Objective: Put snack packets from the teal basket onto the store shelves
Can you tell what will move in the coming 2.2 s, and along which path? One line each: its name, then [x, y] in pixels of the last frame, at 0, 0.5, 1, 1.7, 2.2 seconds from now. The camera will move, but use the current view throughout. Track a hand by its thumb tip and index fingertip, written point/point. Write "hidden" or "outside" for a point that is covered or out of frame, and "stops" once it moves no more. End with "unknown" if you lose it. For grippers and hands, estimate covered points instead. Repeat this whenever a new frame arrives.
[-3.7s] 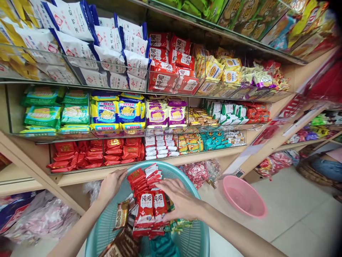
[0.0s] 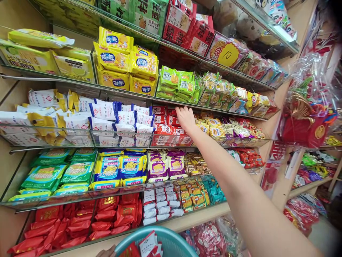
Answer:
red and white snack packet: [177, 112] [178, 109] [217, 215] outside outside
right hand: [181, 114]/[177, 110] [183, 112]/[181, 111] [216, 224]/[224, 207] outside outside

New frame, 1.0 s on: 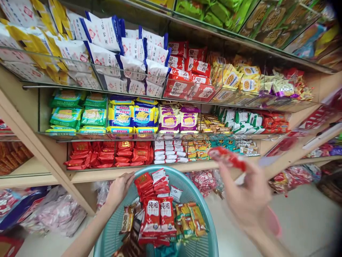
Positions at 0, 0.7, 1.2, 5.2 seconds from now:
teal plastic basket: [156, 225] [154, 228] [154, 231] [159, 199]
red and white snack packet: [227, 158] [168, 212] [166, 214] [161, 206]
right hand: [221, 166]/[236, 153] [168, 210]/[171, 207] [168, 210]/[170, 202] [188, 143]/[189, 141]

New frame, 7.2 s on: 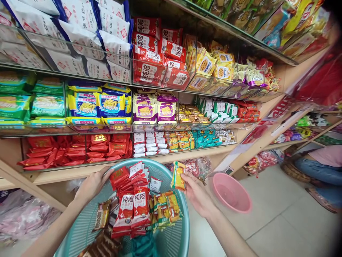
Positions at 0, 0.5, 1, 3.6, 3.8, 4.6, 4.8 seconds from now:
teal plastic basket: [127, 218] [126, 220] [126, 220] [152, 188] [149, 195] [137, 220] [142, 233]
red and white snack packet: [141, 206] [141, 206] [142, 207] hidden hidden [146, 202] [148, 199]
yellow and green snack packet: [178, 176] [167, 189] [163, 197] hidden hidden [166, 204] [168, 202]
right hand: [181, 174]/[180, 174] [170, 196]/[166, 181] [164, 191]/[163, 185] [180, 215]/[184, 190] unknown

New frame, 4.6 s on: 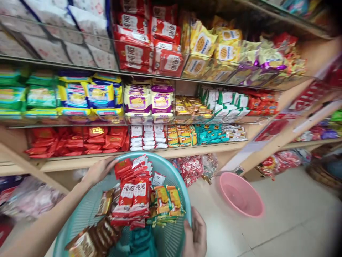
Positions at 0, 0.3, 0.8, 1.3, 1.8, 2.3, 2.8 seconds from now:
teal plastic basket: [127, 213] [130, 226] [127, 215] [131, 196] [134, 192] [135, 185] [139, 183]
red and white snack packet: [141, 196] [143, 193] [140, 198] [138, 195] [139, 194] [138, 191] [138, 190]
left hand: [117, 162]/[117, 160] [116, 163]/[116, 161] [111, 163]/[112, 162] [108, 163]/[112, 161] [107, 164]/[112, 160] [104, 168]/[113, 161] [102, 168]/[113, 161]
right hand: [188, 219]/[193, 211] [187, 218]/[195, 209] [181, 216]/[189, 207] unknown

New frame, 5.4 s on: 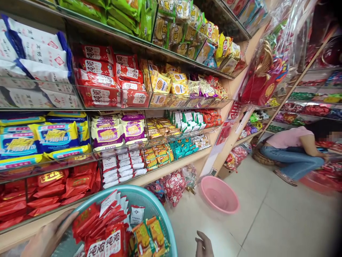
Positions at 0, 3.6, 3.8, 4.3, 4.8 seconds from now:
teal snack packet: hidden [180, 142] [181, 142] [184, 143] [182, 172]
right hand: [200, 237]/[198, 232] [176, 144]/[174, 142] [176, 145]/[173, 141] [183, 148]/[179, 144] [183, 174]/[185, 177]

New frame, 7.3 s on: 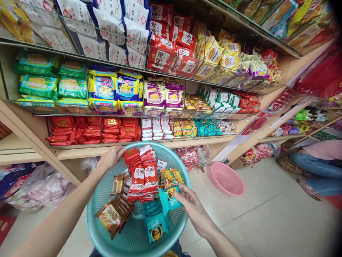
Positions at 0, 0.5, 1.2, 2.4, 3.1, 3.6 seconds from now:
teal plastic basket: [138, 201] [139, 202] [142, 202] [141, 201] [141, 200] [138, 189]
teal snack packet: [171, 198] [167, 202] [136, 219] hidden hidden hidden
right hand: [175, 190]/[174, 190] [167, 206]/[164, 187] [136, 227]/[131, 216] [134, 208]/[134, 200] [137, 209]/[136, 201] [136, 210]/[135, 208]

